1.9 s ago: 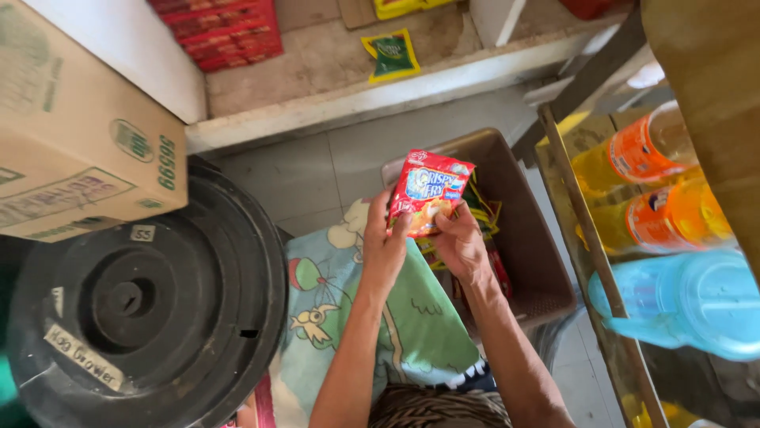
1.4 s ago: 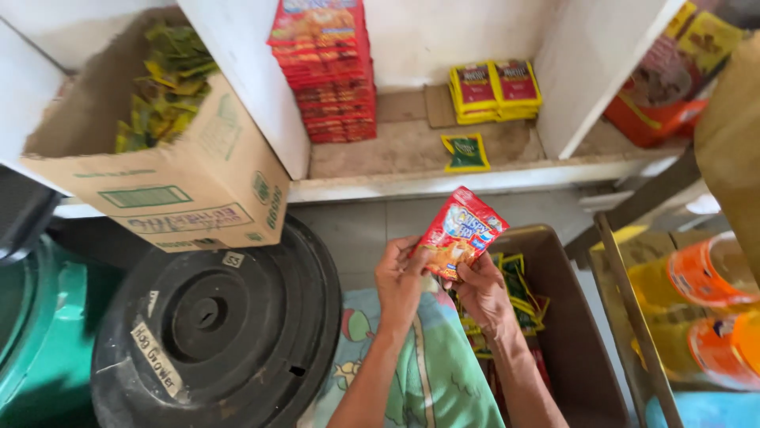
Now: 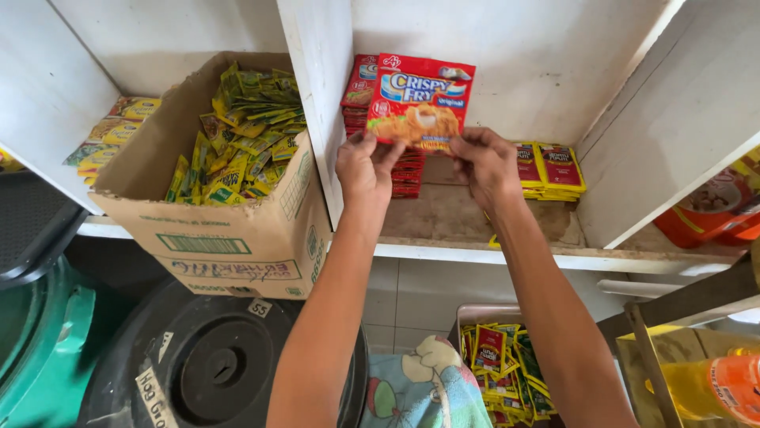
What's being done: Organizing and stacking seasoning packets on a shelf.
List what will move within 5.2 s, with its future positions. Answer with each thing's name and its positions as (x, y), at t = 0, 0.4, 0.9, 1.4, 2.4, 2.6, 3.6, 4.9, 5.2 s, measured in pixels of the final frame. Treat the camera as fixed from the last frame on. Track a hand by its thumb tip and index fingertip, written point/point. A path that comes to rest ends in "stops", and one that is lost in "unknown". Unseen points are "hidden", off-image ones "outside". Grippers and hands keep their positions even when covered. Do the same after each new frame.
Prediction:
red Crispy Fry packet: (420, 103) (408, 94) (394, 82) (390, 85) hidden hidden hidden hidden hidden
red Crispy Fry packet: hidden hidden hidden hidden outside outside outside (537, 417) (536, 413)
left hand: (372, 132)/(370, 124) (366, 116)/(357, 102) (372, 125)/(359, 106) (374, 128)/(360, 108) (467, 301)/(466, 289) (490, 324)/(490, 320) (496, 338)/(493, 334) (547, 365)/(544, 360) (546, 364)/(543, 359)
right hand: (454, 140)/(458, 137) (441, 109)/(444, 110) (427, 95)/(434, 89) (438, 93)/(433, 96) (528, 266)/(519, 273) (539, 318)/(525, 327) (551, 422)/(548, 414) (516, 416)/(528, 406) (519, 419)/(531, 402)

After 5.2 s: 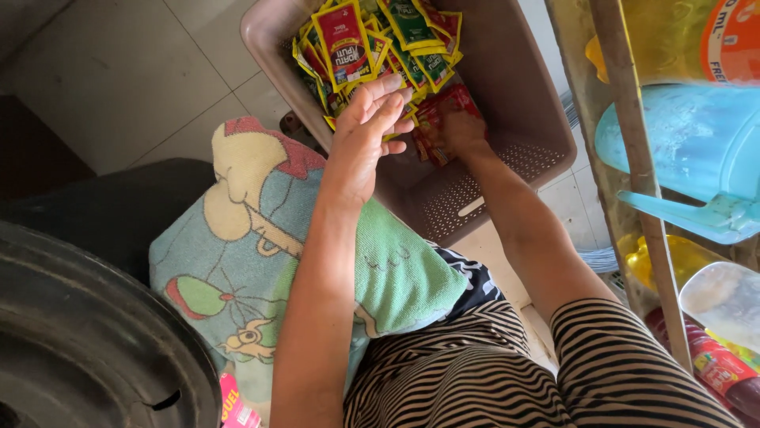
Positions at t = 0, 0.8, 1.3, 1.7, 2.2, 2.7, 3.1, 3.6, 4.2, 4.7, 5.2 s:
red Crispy Fry packet: (449, 118) (421, 132) (430, 100) (439, 110) (440, 122) (435, 122) (435, 128) (432, 146) (425, 171) (421, 172) (405, 169)
left hand: (396, 97)/(401, 81) (423, 150)/(411, 105) (409, 119)/(415, 96) (401, 119)/(404, 99) (413, 123)/(414, 111) (405, 123)/(410, 114) (406, 132)/(407, 115) (409, 159)/(403, 128) (409, 180)/(404, 155) (401, 171)/(397, 153) (354, 170)/(365, 145)
right hand: (431, 136)/(442, 108) (428, 137)/(426, 119) (465, 109)/(472, 84) (468, 122)/(467, 99) (469, 127)/(468, 106) (456, 140)/(473, 109) (459, 159)/(474, 120) (448, 185)/(467, 142) (437, 203)/(448, 157) (447, 187)/(441, 164) (475, 162)/(462, 157)

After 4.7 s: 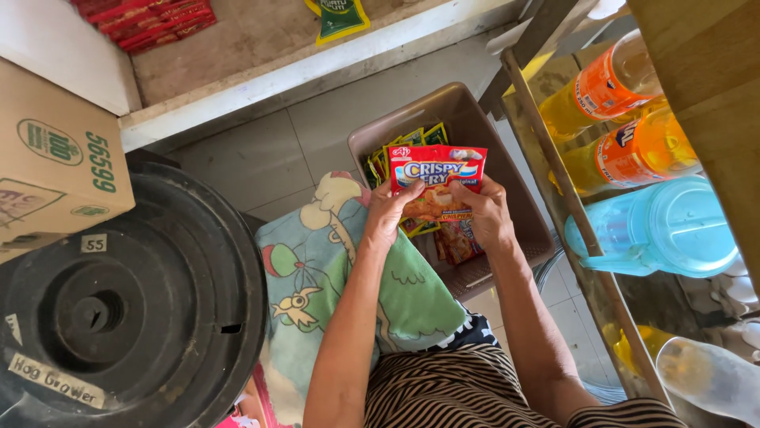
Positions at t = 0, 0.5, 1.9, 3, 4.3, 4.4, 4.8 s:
red Crispy Fry packet: (436, 182) (425, 179) (399, 176) (339, 157) outside outside outside
left hand: (422, 187)/(420, 177) (392, 177)/(400, 168) (359, 199)/(354, 190) (307, 189)/(289, 162) outside outside outside
right hand: (453, 184)/(449, 173) (470, 173)/(463, 171) (442, 174)/(440, 171) (386, 189)/(386, 145) outside outside outside

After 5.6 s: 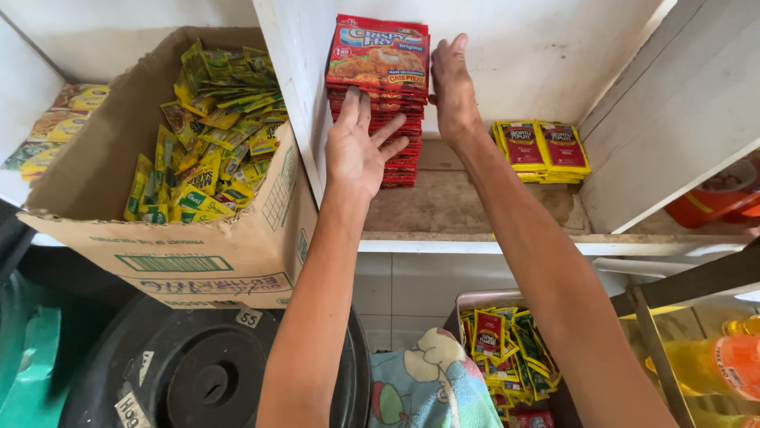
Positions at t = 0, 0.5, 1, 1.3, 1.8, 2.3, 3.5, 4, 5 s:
red Crispy Fry packet: (531, 421) (531, 421) (531, 421) (531, 421) (531, 421) (525, 397) (519, 386) stops
left hand: (350, 95)/(356, 88) (354, 110)/(359, 97) (407, 217)/(429, 210) (434, 262)/(449, 258) (499, 341)/(509, 352) (496, 336)/(497, 335) (542, 348)/(533, 340) (547, 349)/(539, 341) (552, 349)/(545, 343)
right hand: (463, 37)/(423, 43) (479, 59)/(444, 69) (498, 151)/(477, 135) (524, 258)/(514, 237) (558, 360)/(548, 350) (540, 403)/(532, 400) (523, 396)/(542, 385) (533, 396)/(544, 388) (550, 396)/(549, 387)

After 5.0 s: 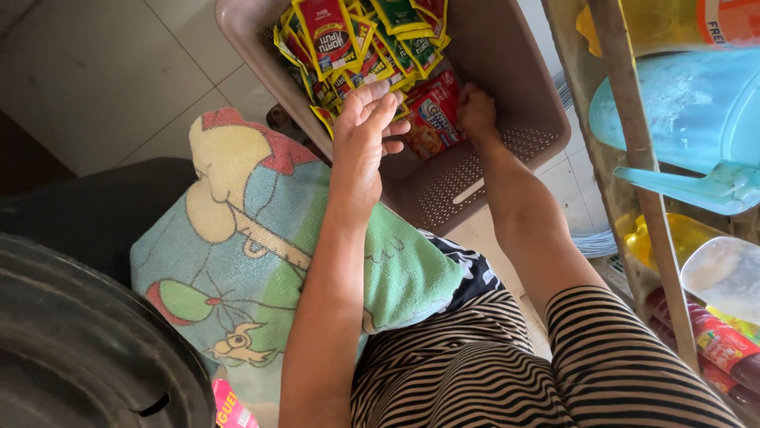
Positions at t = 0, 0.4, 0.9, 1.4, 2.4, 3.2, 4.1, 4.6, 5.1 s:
red Crispy Fry packet: (432, 117) (431, 114) (432, 115) (440, 147) (444, 165) (406, 185) (360, 197) (292, 177) outside
left hand: (390, 96)/(390, 85) (395, 94)/(396, 83) (393, 101)/(393, 90) (410, 147)/(399, 105) (435, 187)/(416, 144) (387, 219)/(364, 167) (325, 202)/(293, 178) (234, 221)/(195, 184) outside
right hand: (462, 111)/(460, 100) (445, 118)/(452, 89) (443, 125)/(440, 109) (464, 138)/(456, 128) (477, 191)/(484, 144) (444, 225)/(444, 158) (378, 212)/(364, 193) (348, 226)/(335, 181) outside

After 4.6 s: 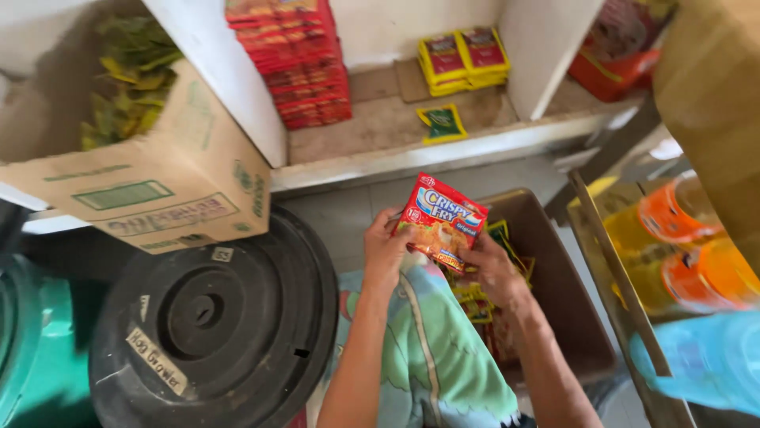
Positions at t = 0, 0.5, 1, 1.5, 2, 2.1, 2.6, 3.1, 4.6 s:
red Crispy Fry packet: (442, 221) (363, 99) (305, 1) outside outside stops
left hand: (413, 227)/(405, 209) (324, 131)/(318, 111) (267, 44)/(259, 32) (260, 35)/(237, 14) (272, 52)/(220, 4) (274, 59)/(226, 6) (277, 57)/(234, 13) (298, 70)/(245, 11) (314, 84)/(314, 24)
right hand: (462, 246)/(458, 231) (399, 128)/(407, 97) (337, 26)/outside outside outside outside outside outside/(361, 12) (352, 30)/(342, 36)

